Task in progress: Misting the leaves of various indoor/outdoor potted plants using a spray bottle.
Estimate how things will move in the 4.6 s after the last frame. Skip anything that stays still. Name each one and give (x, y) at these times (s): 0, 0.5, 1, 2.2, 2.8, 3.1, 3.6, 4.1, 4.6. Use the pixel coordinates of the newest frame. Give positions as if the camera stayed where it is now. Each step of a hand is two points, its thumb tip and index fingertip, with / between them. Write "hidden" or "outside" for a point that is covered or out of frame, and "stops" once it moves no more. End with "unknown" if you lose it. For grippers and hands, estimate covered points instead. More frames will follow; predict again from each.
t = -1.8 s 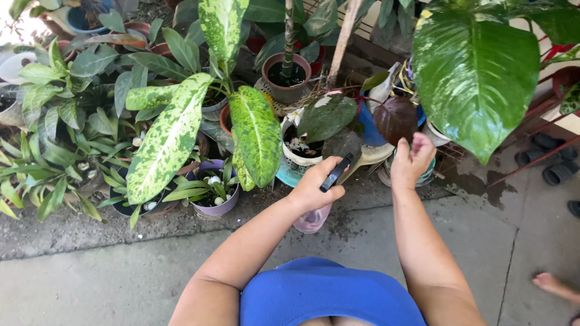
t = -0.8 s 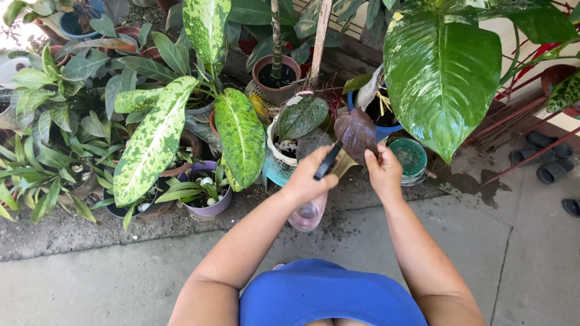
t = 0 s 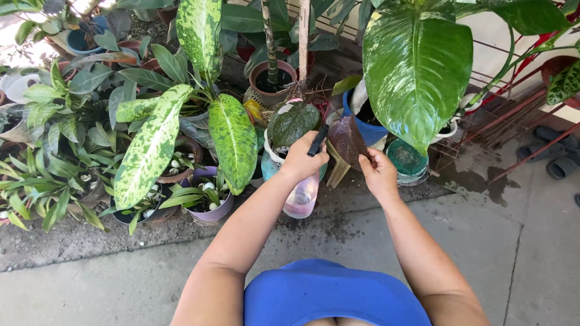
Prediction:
pink spray bottle with black trigger: (305, 180) (305, 190) (303, 208) (285, 217) (277, 213) (274, 211) (270, 197) (263, 201) (258, 207)
dark reddish-brown leaf: (347, 141) (349, 137) (350, 134) (350, 122) stops
left hand: (326, 156)/(325, 143) (323, 169)/(321, 154) (316, 194)/(314, 175) (300, 205)/(299, 186) (297, 200)/(296, 179) (290, 194)/(290, 178) (290, 179)/(275, 159) (273, 183)/(262, 158) (229, 169)/(209, 160)
right hand: (358, 155)/(360, 149) (363, 152)/(365, 146) (369, 153)/(370, 146) (318, 158)/(326, 151) (317, 159)/(320, 154) (313, 165)/(315, 164) (264, 205)/(275, 162) (258, 180)/(267, 157) (246, 185)/(250, 167)

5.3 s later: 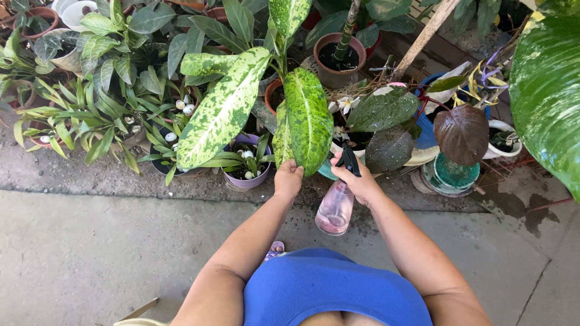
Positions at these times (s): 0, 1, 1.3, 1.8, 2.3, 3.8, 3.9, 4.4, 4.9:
pink spray bottle with black trigger: (337, 198) (330, 194) (324, 187) (320, 173) (322, 170) (334, 217) (337, 220) (345, 227) (351, 234)
right hand: (332, 167)/(337, 154) (319, 159)/(323, 152) (311, 153)/(315, 146) (308, 140)/(314, 136) (312, 137)/(320, 133) (318, 187)/(322, 178) (323, 189)/(326, 181) (326, 205)/(328, 193) (332, 212)/(334, 199)

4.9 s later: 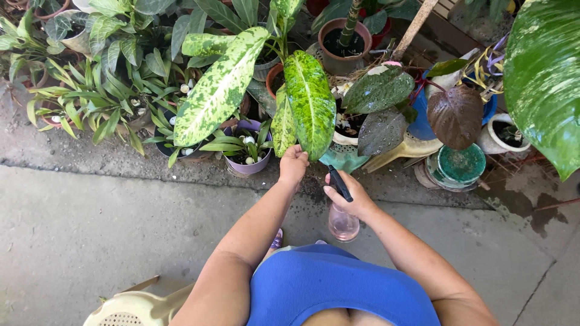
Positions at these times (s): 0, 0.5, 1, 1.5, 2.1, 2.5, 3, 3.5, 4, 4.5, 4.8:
pink spray bottle with black trigger: (343, 212) (342, 203) (346, 198) (345, 199) (343, 208) (342, 212) (331, 197) (335, 203) (332, 196) (332, 193) (330, 186)
bright green speckled leaf: (310, 104) (310, 104) (310, 104) (310, 104) (311, 103) (310, 101) (311, 102) (310, 100) (312, 95) (311, 88) (306, 72)
left hand: (306, 151)/(306, 147) (305, 151)/(305, 146) (305, 151)/(305, 147) (304, 152)/(304, 147) (306, 151)/(305, 146) (305, 149)/(305, 144) (304, 150)/(303, 144) (304, 149)/(296, 136) (302, 147)/(308, 130) (307, 131)/(309, 124) (304, 103)/(301, 98)
right hand: (325, 190)/(327, 177) (331, 182)/(336, 171) (333, 175)/(341, 159) (334, 174)/(342, 162) (330, 187)/(335, 172) (325, 192)/(328, 181) (315, 172)/(318, 163) (317, 182)/(320, 168) (322, 178)/(326, 165) (322, 175)/(328, 156) (318, 161)/(324, 149)

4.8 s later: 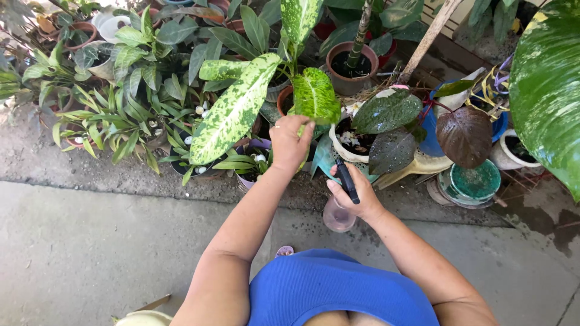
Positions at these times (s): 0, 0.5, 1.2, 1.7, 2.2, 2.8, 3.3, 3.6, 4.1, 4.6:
pink spray bottle with black trigger: (341, 205) (331, 191) (312, 182) (301, 175) (290, 166) (288, 172) (295, 172) (301, 169) (301, 171) (297, 172)
bright green speckled leaf: (315, 96) (301, 81) (292, 70) (291, 66) (286, 61) (281, 53) (283, 52) (278, 50) (273, 49) (270, 51)
left hand: (313, 124)/(311, 120) (281, 94)/(283, 93) (266, 71)/(270, 71) (264, 63)/(268, 65) (256, 54)/(261, 57) (250, 42)/(255, 46) (251, 42)/(255, 46) (246, 40)/(250, 42) (235, 39)/(240, 41) (230, 41)/(235, 44)
right hand: (328, 181)/(334, 168) (321, 170)/(326, 153) (300, 154)/(306, 138) (291, 144)/(300, 132) (284, 137)/(293, 122) (277, 144)/(285, 130) (285, 143)/(294, 132) (295, 136)/(303, 129) (294, 135)/(303, 129) (287, 140)/(297, 130)

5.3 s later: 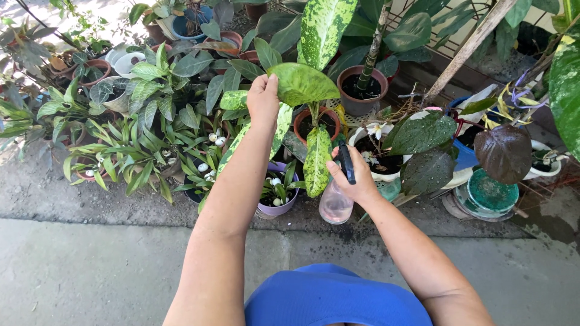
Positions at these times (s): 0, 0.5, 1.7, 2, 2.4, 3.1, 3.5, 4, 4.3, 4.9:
pink spray bottle with black trigger: (338, 193) (330, 188) (342, 198) (342, 198) (338, 200) (348, 225) (347, 226) (357, 239) (366, 243) (351, 229)
bright green speckled leaf: (303, 83) (308, 88) (319, 94) (318, 96) (320, 101) (335, 142) stops
left hand: (271, 79)/(274, 81) (281, 81)/(285, 82) (296, 88)/(298, 85) (293, 89)/(296, 87) (298, 96)/(302, 94) (315, 174)/(321, 171) (323, 189)/(326, 184) (326, 194)/(328, 189) (324, 195)/(326, 190) (321, 191)/(325, 187)
right hand: (327, 161)/(335, 150) (318, 163)/(327, 145) (338, 164)/(345, 154) (338, 165)/(346, 158) (332, 168)/(341, 160) (342, 188)/(349, 180) (338, 195)/(344, 184) (341, 217)/(344, 200) (348, 216)/(351, 204) (336, 200)/(340, 192)

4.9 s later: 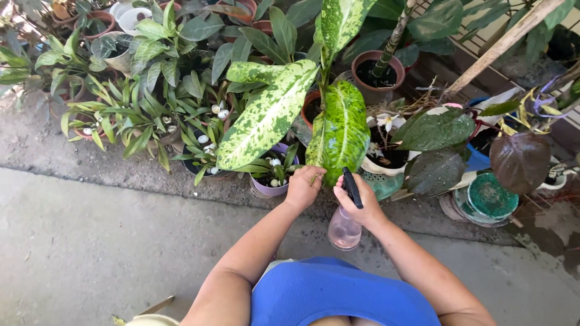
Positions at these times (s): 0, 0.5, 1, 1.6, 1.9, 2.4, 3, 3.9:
pink spray bottle with black trigger: (346, 218) (313, 202) (289, 185) (292, 175) (293, 171) (292, 177) (282, 188) (290, 186)
long pale variegated leaf: (267, 116) (267, 116) (255, 115) (279, 125) (280, 126) (282, 125) (281, 125) (270, 120)
left hand: (320, 177)/(325, 172) (260, 143)/(257, 130) (247, 155)/(243, 151) (269, 175)/(269, 171) (269, 176)/(270, 173) (269, 176)/(270, 173) (268, 176)/(269, 172) (259, 171)/(260, 165)
right hand: (335, 188)/(340, 179) (304, 174)/(312, 160) (281, 157)/(294, 147) (288, 140)/(301, 138) (290, 131)/(301, 132) (287, 140)/(299, 140) (273, 153)/(284, 152) (287, 155)/(298, 150)

